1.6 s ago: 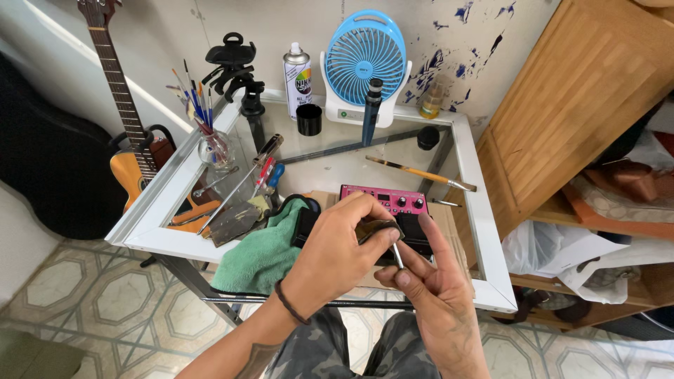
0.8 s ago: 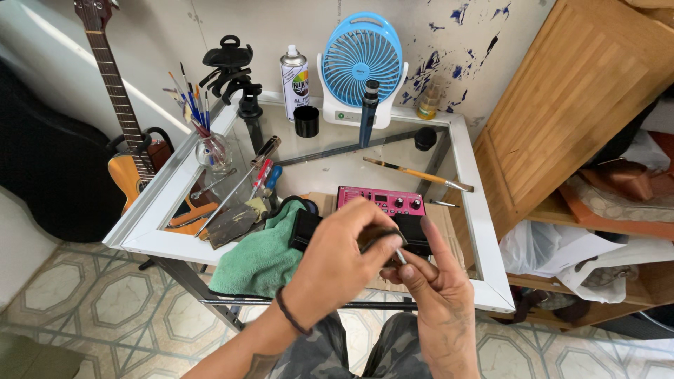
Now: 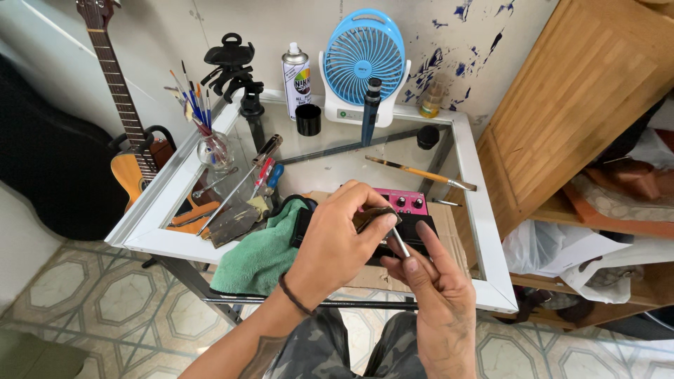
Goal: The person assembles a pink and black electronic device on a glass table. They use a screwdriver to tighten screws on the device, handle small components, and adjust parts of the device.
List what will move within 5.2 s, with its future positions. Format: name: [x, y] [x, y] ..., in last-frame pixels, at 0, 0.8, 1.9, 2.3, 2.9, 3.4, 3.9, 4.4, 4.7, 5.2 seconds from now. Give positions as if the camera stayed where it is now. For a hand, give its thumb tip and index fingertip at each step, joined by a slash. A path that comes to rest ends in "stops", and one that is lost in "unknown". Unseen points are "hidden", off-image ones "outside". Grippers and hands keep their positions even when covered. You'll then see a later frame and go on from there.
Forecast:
folded dark sandpaper strip: [375, 216] [377, 225] [373, 220] [384, 240] [387, 243] [387, 251] [388, 238] [386, 240] [387, 245] [379, 224]
long silver hinge screw: [400, 243] [397, 258] [396, 264] [403, 272] [404, 273] [407, 278] [404, 271] [402, 273] [406, 273] [401, 262]
left hand: [392, 220]/[382, 211] [394, 235]/[387, 225] [390, 232]/[381, 221] [400, 250]/[394, 237] [400, 255]/[393, 242] [403, 260]/[397, 248] [404, 256]/[400, 244] [397, 253]/[392, 236] [405, 251]/[396, 235] [399, 238]/[392, 225]
right hand: [411, 261]/[420, 228] [398, 280]/[399, 221] [405, 291]/[392, 233] [412, 284]/[399, 229] [414, 283]/[398, 230] [415, 282]/[399, 229] [414, 282]/[399, 230] [411, 280]/[396, 229] [415, 279]/[400, 227] [412, 278]/[393, 227]

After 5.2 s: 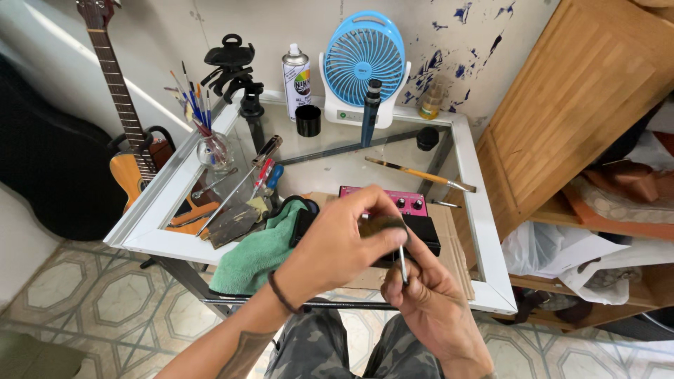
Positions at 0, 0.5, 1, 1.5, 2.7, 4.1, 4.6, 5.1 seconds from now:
folded dark sandpaper strip: [381, 224] [383, 224] [379, 234] [375, 215] [371, 208] [378, 220] [379, 217] [377, 212]
long silver hinge screw: [402, 263] [403, 262] [401, 264] [400, 251] stops
left hand: [401, 239]/[394, 226] [401, 240]/[396, 227] [397, 244]/[392, 227] [397, 227]/[390, 214] [390, 219]/[381, 207] [393, 235]/[386, 221] [395, 234]/[386, 222] [396, 229]/[389, 216]
right hand: [414, 279]/[395, 227] [414, 279]/[396, 227] [409, 273]/[394, 225] [415, 273]/[394, 225] [408, 269]/[390, 224] [404, 280]/[390, 220] [391, 280]/[391, 222] [403, 280]/[391, 222]

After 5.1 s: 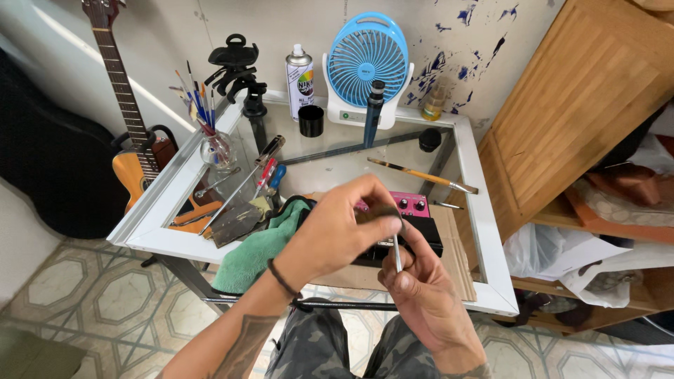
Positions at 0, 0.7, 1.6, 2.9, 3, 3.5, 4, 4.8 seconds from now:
folded dark sandpaper strip: [377, 213] [265, 193] hidden [293, 190] stops
long silver hinge screw: [397, 253] [409, 228] [437, 219] [452, 224] [450, 228] [457, 226] [440, 224] [440, 221]
black footswitch cover: [428, 231] [428, 231] [428, 231] [428, 234] [429, 235] [427, 236] [414, 235] [414, 235]
left hand: [396, 230]/[389, 217] [278, 197]/[268, 187] [329, 174]/[322, 174] [423, 261]/[428, 211] [424, 260]/[430, 210] [430, 260]/[431, 207] [302, 192]/[299, 196] [307, 206]/[303, 206]
right hand: [403, 280]/[391, 222] [413, 244]/[390, 267] [445, 229]/[438, 214] [464, 228]/[463, 222] [464, 231]/[461, 225] [472, 228]/[468, 223] [455, 229]/[454, 222] [454, 222]/[447, 211]

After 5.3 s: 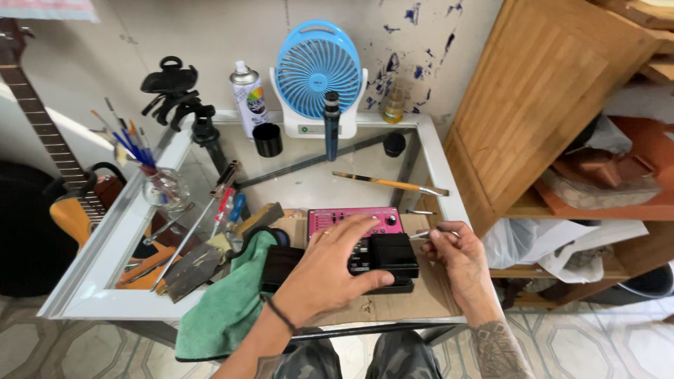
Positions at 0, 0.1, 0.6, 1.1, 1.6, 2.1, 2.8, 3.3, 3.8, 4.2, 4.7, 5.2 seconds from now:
long silver hinge screw: [420, 235] [420, 236] [418, 237] [413, 237] [415, 238] [414, 239] [415, 241] [412, 240] [417, 242] [420, 242] [415, 244] [412, 246]
left hand: [385, 279]/[370, 223] [398, 286]/[382, 225] [397, 283]/[392, 237] [396, 285]/[397, 239] stops
right hand: [435, 234]/[435, 230] [434, 235]/[434, 232] [434, 233]/[435, 234] [431, 238]/[429, 237] [433, 238]/[428, 234] [428, 242]/[425, 237] [429, 241]/[425, 238] [428, 242]/[425, 242] [431, 242]/[425, 235] [435, 250]/[436, 243] [425, 260]/[422, 244] [422, 253]/[418, 239]

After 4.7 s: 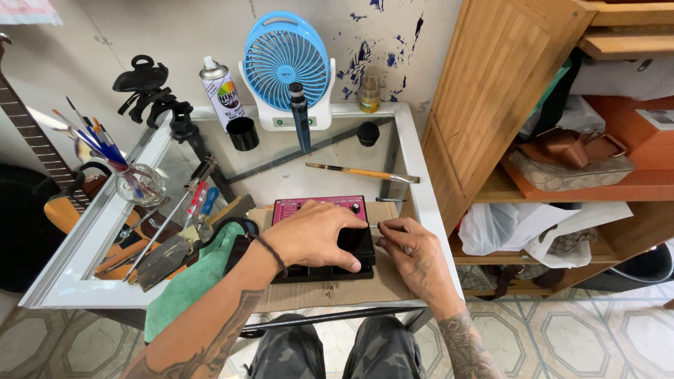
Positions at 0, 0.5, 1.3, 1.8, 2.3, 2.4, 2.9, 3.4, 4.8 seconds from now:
right hand: [384, 242]/[381, 226] [383, 235]/[380, 222] [378, 229]/[374, 220] [374, 228]/[377, 223] [372, 218]/[375, 229] [374, 219]/[377, 228] [372, 221]/[379, 229] [374, 227]/[374, 218] [379, 230]/[373, 223]

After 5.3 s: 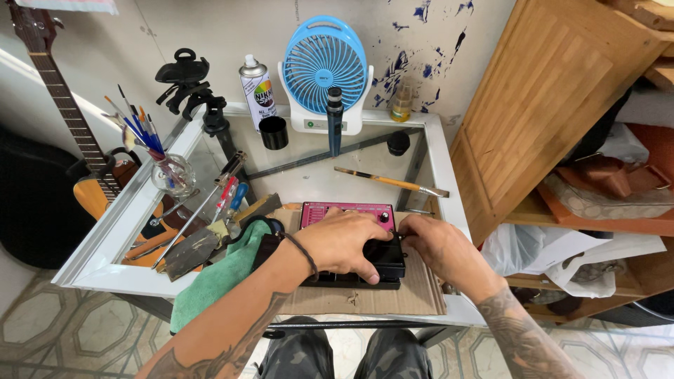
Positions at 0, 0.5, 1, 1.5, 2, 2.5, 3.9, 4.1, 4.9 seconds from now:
yellow screwdriver bit holder: [399, 113] [399, 113] [399, 113] [408, 127] [412, 119] [373, 152] [347, 192] stops
clear plastic bit holder lid: [402, 96] [402, 96] [402, 96] [412, 109] [419, 103] [386, 132] [347, 171] [350, 161] [377, 183]
left hand: [372, 287]/[386, 240] [373, 287]/[386, 241] [379, 275]/[385, 222] [325, 235]/[331, 201] [324, 169]/[317, 140] [371, 166]/[368, 133] [349, 205]/[345, 180] [347, 206]/[347, 180] [348, 178]/[347, 168]
right hand: [406, 242]/[407, 232] [412, 249]/[403, 234] [421, 179]/[422, 168] [406, 127]/[429, 112] [409, 120]/[429, 111] [380, 164]/[385, 139] [348, 184]/[348, 167] [352, 170]/[352, 154] [375, 198]/[379, 176]

